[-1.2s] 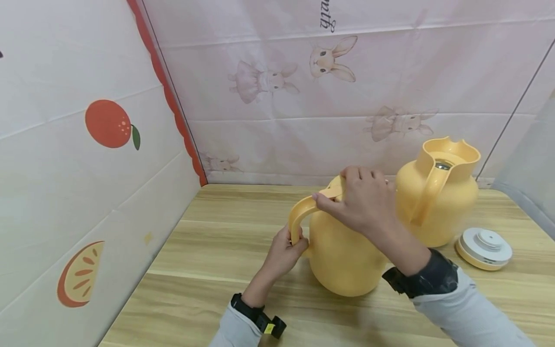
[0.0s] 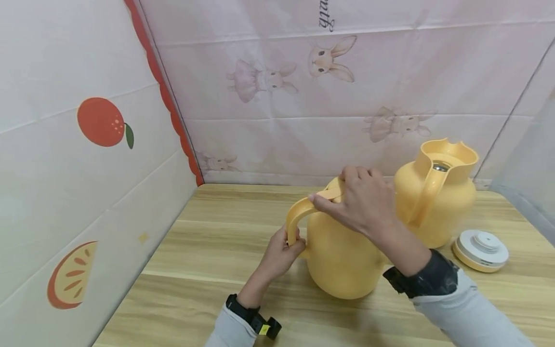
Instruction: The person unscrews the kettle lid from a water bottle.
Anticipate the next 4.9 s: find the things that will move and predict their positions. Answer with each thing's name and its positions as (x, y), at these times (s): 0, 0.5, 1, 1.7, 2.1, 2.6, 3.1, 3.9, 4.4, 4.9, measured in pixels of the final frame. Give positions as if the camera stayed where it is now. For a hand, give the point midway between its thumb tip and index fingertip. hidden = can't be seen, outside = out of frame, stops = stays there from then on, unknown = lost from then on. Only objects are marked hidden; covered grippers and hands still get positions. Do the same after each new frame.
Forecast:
yellow and white kettle lid: (348, 190) (347, 190) (348, 191) (348, 196) (349, 202) (350, 202) (352, 200) (354, 203) (359, 204) (358, 201)
right hand: (326, 196) (327, 194) (327, 195) (325, 200) (326, 208) (328, 204) (335, 209) (350, 221) (381, 222) (387, 210)

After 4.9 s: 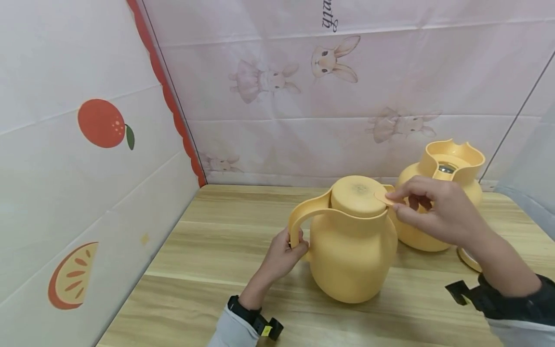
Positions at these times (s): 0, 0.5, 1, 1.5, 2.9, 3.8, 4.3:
right hand: (388, 204) (387, 196) (383, 185) (378, 176) (332, 175) (317, 185) (314, 202)

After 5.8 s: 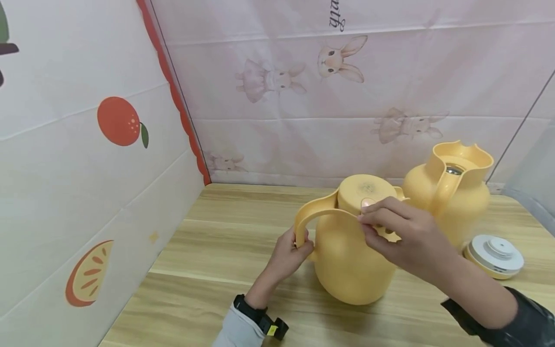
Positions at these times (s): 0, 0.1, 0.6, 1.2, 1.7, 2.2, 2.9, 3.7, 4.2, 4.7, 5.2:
right hand: (358, 226) (364, 227) (384, 220) (398, 207) (398, 200) (399, 198) (398, 197) (387, 197) (379, 197) (353, 198) (343, 203)

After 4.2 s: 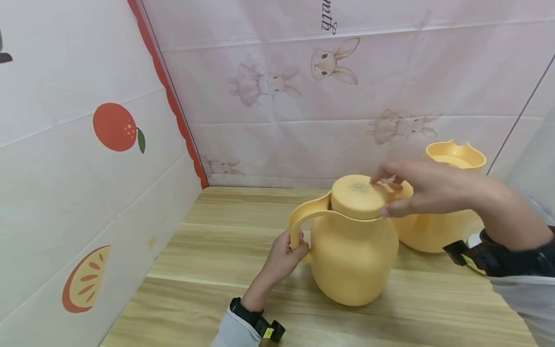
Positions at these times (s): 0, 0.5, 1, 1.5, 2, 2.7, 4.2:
yellow and white kettle lid: (359, 196) (359, 196) (359, 197) (359, 194) (364, 186) (393, 189) (432, 228)
right hand: (372, 200) (347, 201) (337, 205) (338, 200) (344, 188) (370, 191) (414, 226)

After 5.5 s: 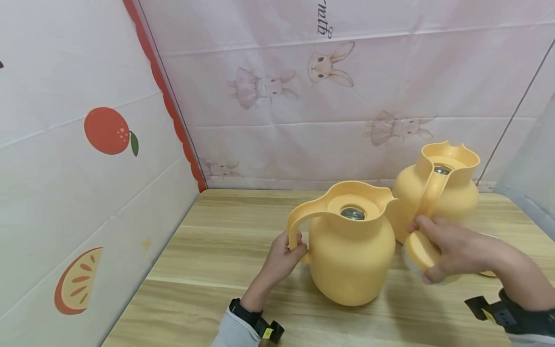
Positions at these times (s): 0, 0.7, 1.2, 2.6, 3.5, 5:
yellow and white kettle lid: (425, 257) (421, 261) (424, 266) (427, 262) (427, 279) (424, 295)
right hand: (412, 255) (408, 261) (412, 262) (423, 259) (425, 274) (419, 290)

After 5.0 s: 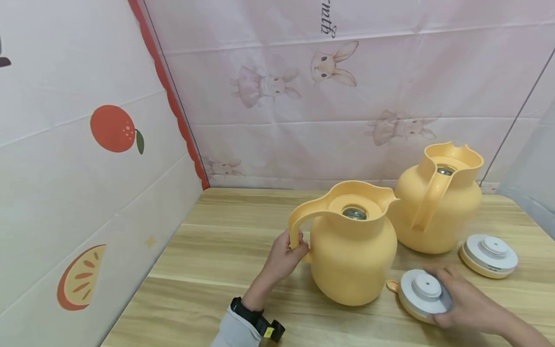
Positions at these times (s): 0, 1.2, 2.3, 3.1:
yellow thermos kettle: (352, 251) (341, 241) (308, 197) (307, 191)
yellow and white kettle lid: (425, 296) (398, 271) (358, 227) (357, 221)
left hand: (301, 245) (286, 233) (267, 200) (271, 199)
right hand: (421, 290) (395, 272) (356, 231) (357, 224)

